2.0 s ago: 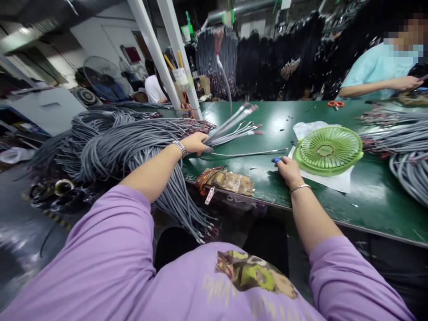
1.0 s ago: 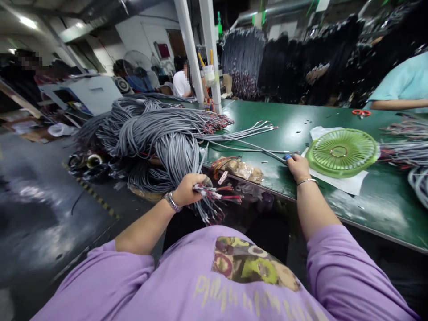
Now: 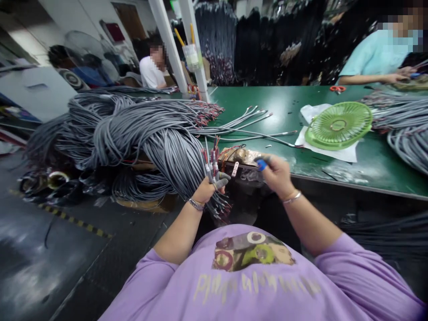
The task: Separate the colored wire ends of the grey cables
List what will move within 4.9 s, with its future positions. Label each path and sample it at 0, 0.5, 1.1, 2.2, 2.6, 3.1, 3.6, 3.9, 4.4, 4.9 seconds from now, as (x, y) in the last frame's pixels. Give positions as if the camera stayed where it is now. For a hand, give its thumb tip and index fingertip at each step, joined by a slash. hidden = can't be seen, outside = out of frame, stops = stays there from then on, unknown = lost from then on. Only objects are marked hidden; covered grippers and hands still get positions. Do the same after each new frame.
bunch of grey cables with colored wire ends: (212, 172) (221, 188) (191, 191) (166, 191) (162, 193) (167, 199) (183, 198) (216, 188) stops
left hand: (228, 180)/(229, 178) (226, 196)/(231, 188) (205, 187)/(207, 181) (181, 183)/(187, 184) (183, 181)/(189, 182) (193, 189)/(196, 182) (210, 194)/(211, 189) (233, 190)/(232, 184) (231, 189)/(227, 188) (230, 191)/(225, 196)
right hand: (258, 161)/(255, 162) (219, 195)/(218, 194) (228, 190)/(223, 191) (203, 196)/(198, 187) (207, 187)/(199, 184) (210, 182)/(206, 181) (225, 194)/(219, 193) (221, 191)/(225, 201) (220, 198)/(220, 200) (228, 185)/(227, 186)

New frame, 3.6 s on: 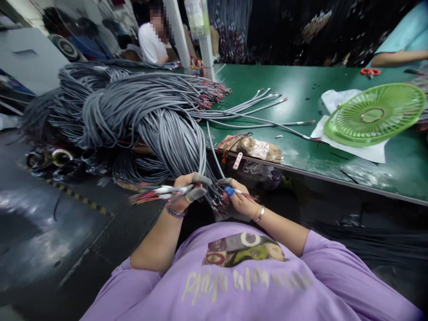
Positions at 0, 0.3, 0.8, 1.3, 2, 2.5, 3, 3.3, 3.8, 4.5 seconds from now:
bunch of grey cables with colored wire ends: (175, 191) (214, 181) (213, 180) (212, 179) (213, 176) (212, 176) (210, 175) (209, 174) (210, 174) (211, 164)
left hand: (205, 189)/(207, 183) (232, 186)/(232, 178) (230, 184)/(226, 181) (229, 186)/(223, 190) (229, 181)/(224, 187) (229, 182)/(225, 189) (227, 180)/(224, 186) (227, 178)/(224, 185) (227, 178)/(223, 185) (233, 175)/(230, 179)
right hand: (223, 189)/(217, 187) (220, 184)/(223, 195) (218, 191)/(218, 193) (227, 178)/(226, 180) (230, 177)/(230, 179) (228, 176)/(229, 178) (231, 177)/(233, 181) (232, 179)/(234, 184) (238, 174)/(235, 179) (246, 152)/(234, 163)

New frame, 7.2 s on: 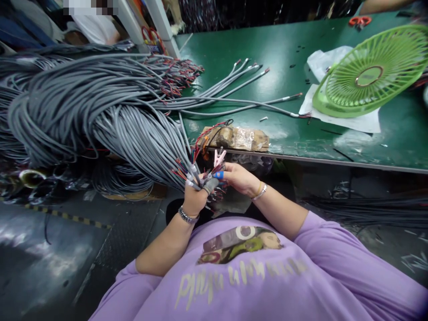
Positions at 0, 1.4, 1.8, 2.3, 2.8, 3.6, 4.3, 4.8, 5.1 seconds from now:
bunch of grey cables with colored wire ends: (197, 179) (187, 172) (186, 176) (193, 187) (193, 184) (189, 182) (180, 178) (189, 166) (189, 167)
left hand: (218, 180)/(213, 188) (212, 173)/(210, 181) (211, 175)/(209, 184) (214, 184)/(212, 189) (215, 184)/(213, 185) (213, 183)/(212, 188) (210, 177)/(209, 186) (218, 174)/(215, 182) (218, 173)/(214, 183)
right hand: (214, 175)/(217, 175) (224, 142)/(216, 156) (229, 144)/(216, 156) (216, 178)/(217, 178) (213, 180)/(215, 178) (210, 179)/(213, 178) (225, 159)/(221, 171) (228, 149)/(219, 163) (226, 142)/(214, 158)

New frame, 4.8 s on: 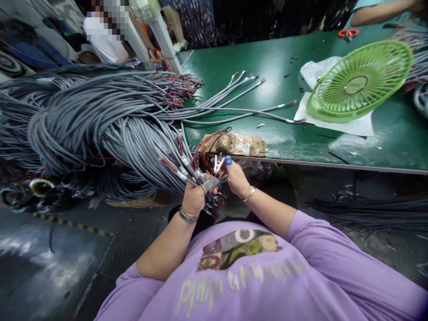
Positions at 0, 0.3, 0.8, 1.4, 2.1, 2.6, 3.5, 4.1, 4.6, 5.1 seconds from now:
bunch of grey cables with colored wire ends: (190, 172) (191, 173) (192, 174) (187, 180) (193, 181) (192, 181) (187, 178) (182, 183) (183, 181) (180, 183)
left hand: (218, 179)/(215, 187) (217, 178)/(214, 188) (218, 180)/(213, 189) (213, 185)/(210, 192) (216, 185)/(213, 194) (215, 183)/(213, 192) (214, 178)/(213, 186) (211, 180)/(210, 189) stops
right hand: (227, 155)/(219, 168) (225, 149)/(214, 164) (225, 149)/(215, 163) (226, 150)/(214, 161) (213, 181)/(218, 180) (217, 182)/(220, 180) (222, 152)/(213, 163) (227, 150)/(214, 162) (222, 151)/(215, 161) (221, 151)/(216, 161)

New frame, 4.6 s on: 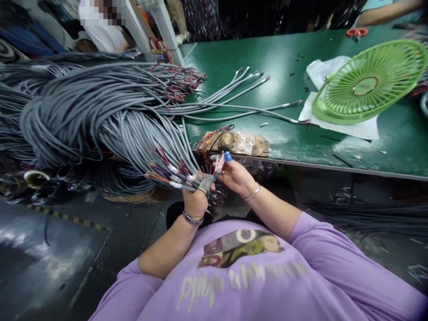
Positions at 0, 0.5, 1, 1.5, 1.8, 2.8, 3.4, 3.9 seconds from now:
bunch of grey cables with colored wire ends: (183, 178) (180, 181) (190, 178) (185, 186) (194, 190) (189, 186) (180, 184) (191, 178)
left hand: (211, 176)/(210, 182) (209, 177)/(209, 185) (213, 177)/(212, 186) (211, 182)/(211, 190) (216, 187)/(215, 191) (214, 185)/(213, 191) (213, 181)/(211, 190) (218, 177)/(216, 187)
right hand: (224, 149)/(216, 160) (223, 150)/(217, 159) (224, 150)/(217, 159) (221, 164)/(217, 174) (217, 179)/(222, 180) (210, 180)/(215, 181) (229, 154)/(220, 168) (223, 151)/(217, 163)

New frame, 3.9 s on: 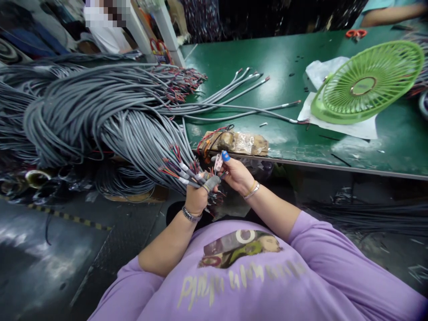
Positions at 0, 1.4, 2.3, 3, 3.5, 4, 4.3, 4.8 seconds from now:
bunch of grey cables with colored wire ends: (191, 177) (191, 172) (197, 187) (196, 187) (194, 186) (189, 185) (189, 186) (182, 180)
left hand: (218, 176)/(215, 186) (219, 177)/(214, 188) (221, 188)/(215, 195) (218, 186)/(215, 194) (217, 182)/(215, 191) (213, 182)/(212, 191) (214, 182)/(212, 191) (211, 175)/(211, 184)
right hand: (222, 150)/(217, 162) (224, 148)/(215, 161) (217, 184)/(220, 183) (219, 181)/(222, 181) (219, 182)/(223, 181) (216, 182)/(219, 181) (225, 170)/(228, 172) (221, 157)/(219, 166)

